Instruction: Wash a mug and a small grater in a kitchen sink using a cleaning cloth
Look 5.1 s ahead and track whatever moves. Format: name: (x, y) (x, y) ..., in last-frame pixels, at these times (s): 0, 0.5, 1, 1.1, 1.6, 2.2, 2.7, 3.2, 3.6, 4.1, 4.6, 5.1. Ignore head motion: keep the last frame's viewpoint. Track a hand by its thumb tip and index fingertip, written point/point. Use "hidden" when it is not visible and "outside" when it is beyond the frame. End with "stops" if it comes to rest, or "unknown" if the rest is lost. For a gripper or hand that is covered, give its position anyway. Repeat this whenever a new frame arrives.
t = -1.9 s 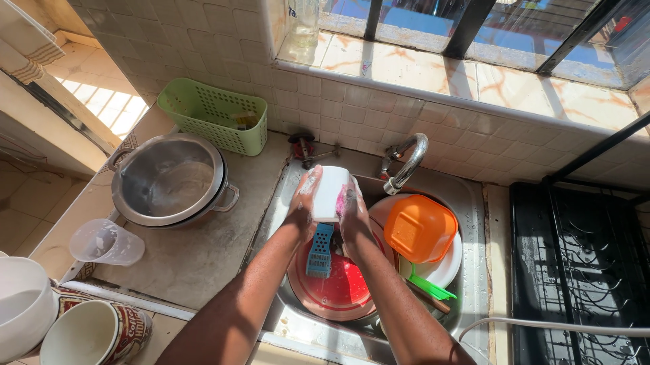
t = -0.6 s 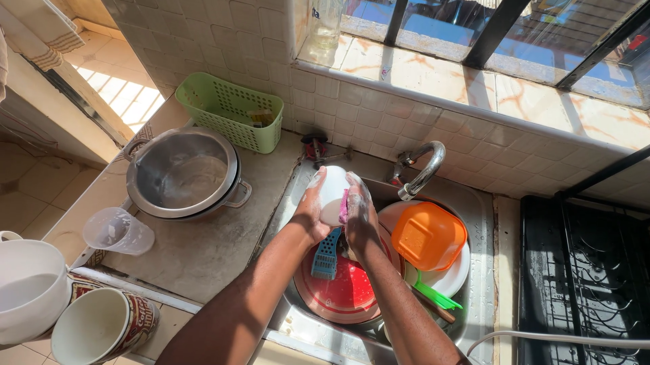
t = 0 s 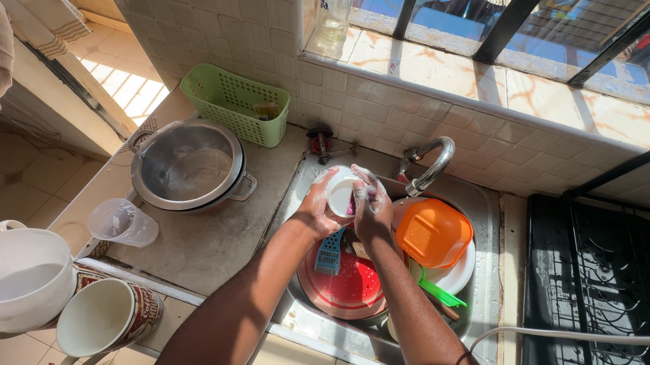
white plastic mug: (341, 192) (346, 190) (341, 188) (342, 186) (345, 190) (342, 188) (338, 189) (337, 182) (329, 174) (340, 182) (332, 180) (351, 196)
pink cleaning cloth: (353, 202) (357, 197) (369, 195) (372, 195) (356, 197) (364, 192) (365, 196) (354, 201) (378, 189) (365, 186) (357, 191) (348, 196)
left hand: (340, 165)/(354, 181) (339, 170)/(351, 187) (340, 159)/(351, 175) (342, 162)/(352, 180) (336, 161)/(351, 182) (345, 166)/(349, 182) (339, 164)/(345, 177) (338, 167)/(340, 178) (326, 162)/(332, 166) (346, 173)/(338, 166) (323, 155)/(329, 161) (338, 160)/(351, 168)
right hand: (356, 180)/(354, 168) (331, 198)/(355, 169) (352, 179)/(358, 170) (351, 181)/(359, 172) (356, 182)/(360, 177) (349, 183)/(364, 183) (347, 185)/(351, 174) (335, 207)/(348, 176) (351, 184)/(359, 183) (351, 186)/(355, 172) (336, 195)/(339, 173) (373, 181)/(375, 165)

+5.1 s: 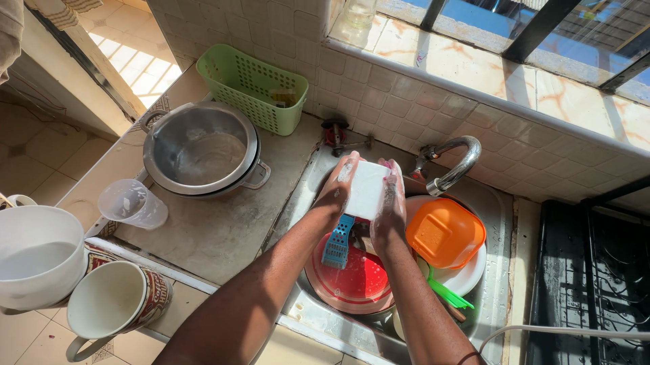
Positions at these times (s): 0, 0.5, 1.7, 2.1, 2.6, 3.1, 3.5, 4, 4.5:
white plastic mug: (367, 190) (335, 169) (360, 167) (366, 169) (394, 175) (377, 158) (376, 138) (265, 245) (99, 310)
pink cleaning cloth: (363, 189) (354, 194) (378, 206) (379, 203) (380, 200) (380, 197) (368, 196) (353, 196) (351, 208)
left hand: (357, 152)/(369, 161) (307, 144)/(316, 149) (342, 145)/(359, 157) (361, 154)/(350, 169) (383, 211)/(369, 204) (382, 181)/(363, 208) (370, 173)/(365, 192) (226, 320)/(232, 351) outside
right hand: (391, 176)/(393, 159) (353, 188)/(354, 166) (387, 183)/(382, 159) (390, 179)/(386, 160) (419, 173)/(420, 167) (392, 177)/(402, 165) (379, 184)/(378, 176) (367, 187)/(367, 180) (362, 195)/(360, 185)

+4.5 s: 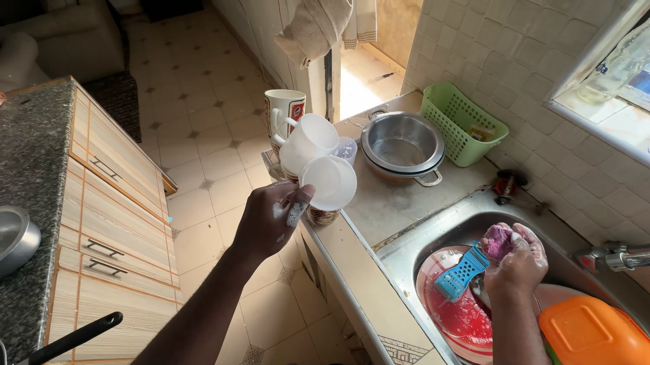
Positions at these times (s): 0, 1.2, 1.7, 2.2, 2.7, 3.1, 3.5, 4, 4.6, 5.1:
pink cleaning cloth: (498, 242) (511, 242) (536, 250) (534, 250) stops
small blue grater: (462, 273) (462, 273) (462, 273) (454, 284) (446, 309) (439, 289) (444, 288) (449, 284) (446, 286) (448, 278)
left hand: (310, 188)/(285, 214) (441, 285)/(436, 282) (497, 255)/(492, 244) (472, 291)/(464, 278) (464, 297)/(452, 283) (463, 282)/(458, 268) (466, 281)/(459, 265) (468, 279)/(460, 262) (473, 276)/(461, 262) (468, 285)/(460, 268)
right hand: (515, 237)/(519, 227) (534, 243)/(538, 236) (550, 255)/(564, 253) (551, 252)/(562, 250) (552, 250)/(563, 247) stops

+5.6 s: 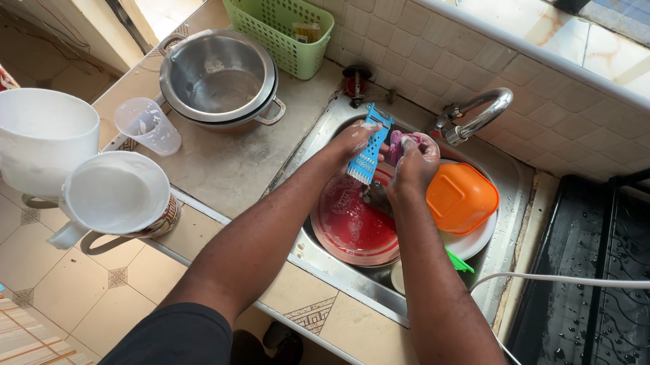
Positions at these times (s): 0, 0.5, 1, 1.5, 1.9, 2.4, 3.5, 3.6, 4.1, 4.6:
pink cleaning cloth: (398, 146) (392, 136) (391, 118) (401, 125) (395, 127) (389, 127) (373, 126) (379, 125) (368, 123) (378, 126)
small blue grater: (370, 145) (374, 140) (376, 147) (382, 144) (379, 144) (376, 145) (376, 122) (377, 130) (366, 103) (358, 106)
left hand: (377, 128)/(377, 132) (376, 111)/(391, 131) (377, 111)/(392, 129) (385, 114)/(394, 118) (381, 115)/(393, 127) (377, 115)/(389, 129) (371, 102)/(383, 121) (380, 103)/(386, 115) (356, 90)/(369, 102) (344, 86)/(356, 98)
right hand: (407, 142)/(417, 134) (387, 135)/(392, 129) (387, 133)/(387, 125) (400, 136)/(399, 128) (395, 141)/(394, 130) (393, 140)/(391, 131) (372, 138)/(372, 132) (383, 136)/(382, 129) (367, 136)/(367, 129) (374, 128)/(376, 122)

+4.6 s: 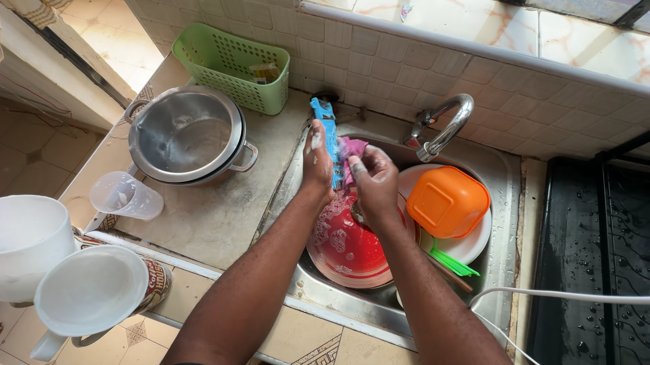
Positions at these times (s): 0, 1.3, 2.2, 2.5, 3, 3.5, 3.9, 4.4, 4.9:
pink cleaning cloth: (351, 155) (364, 156) (397, 146) (398, 151) (404, 150) (372, 152) (347, 176) (380, 144) (380, 156)
small blue grater: (328, 139) (335, 136) (385, 144) (389, 146) (376, 164) (356, 152) (328, 145) (354, 156) (369, 165)
left hand: (311, 121)/(326, 128) (319, 115)/(341, 126) (382, 152)/(390, 143) (383, 155)/(390, 149) (376, 155)/(384, 154) (351, 137)/(355, 154) (322, 127)/(332, 134) (353, 138)/(365, 138) (373, 151)/(384, 142)
right hand: (348, 158)/(349, 152) (358, 153)/(357, 147) (396, 147)/(398, 143) (400, 144)/(398, 143) (404, 144)/(408, 139) (369, 148)/(370, 148) (344, 175)/(342, 169) (381, 142)/(384, 142) (379, 147)/(383, 147)

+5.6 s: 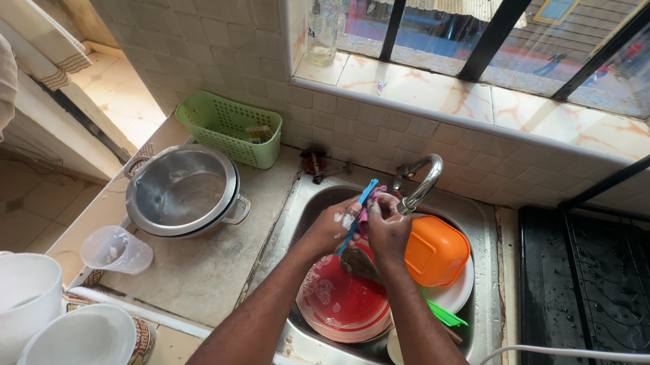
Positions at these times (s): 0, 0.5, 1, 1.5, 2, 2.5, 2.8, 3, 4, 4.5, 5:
pink cleaning cloth: (370, 205) (380, 205) (357, 207) (336, 212) (329, 228) (339, 217) (336, 214) (334, 209) (320, 248) (332, 233) (325, 224)
small blue grater: (356, 216) (355, 224) (330, 191) (336, 179) (334, 183) (326, 185) (336, 182) (343, 181) (329, 178) stops
left hand: (360, 204)/(366, 197) (362, 213)/(367, 206) (319, 179)/(332, 182) (330, 182)/(344, 188) (323, 177)/(340, 190) (309, 174)/(335, 190) (319, 180)/(334, 183) (329, 182)/(343, 190) (319, 180)/(329, 181) (306, 176)/(324, 185) (311, 179)/(330, 183)
right hand: (369, 203)/(374, 203) (381, 203)/(387, 196) (361, 201)/(362, 200) (337, 215)/(337, 210) (324, 227)/(328, 221) (348, 224)/(349, 219) (342, 219)/(341, 212) (330, 225)/(328, 218) (318, 244)/(318, 235) (335, 230)/(333, 225) (320, 224)/(327, 225)

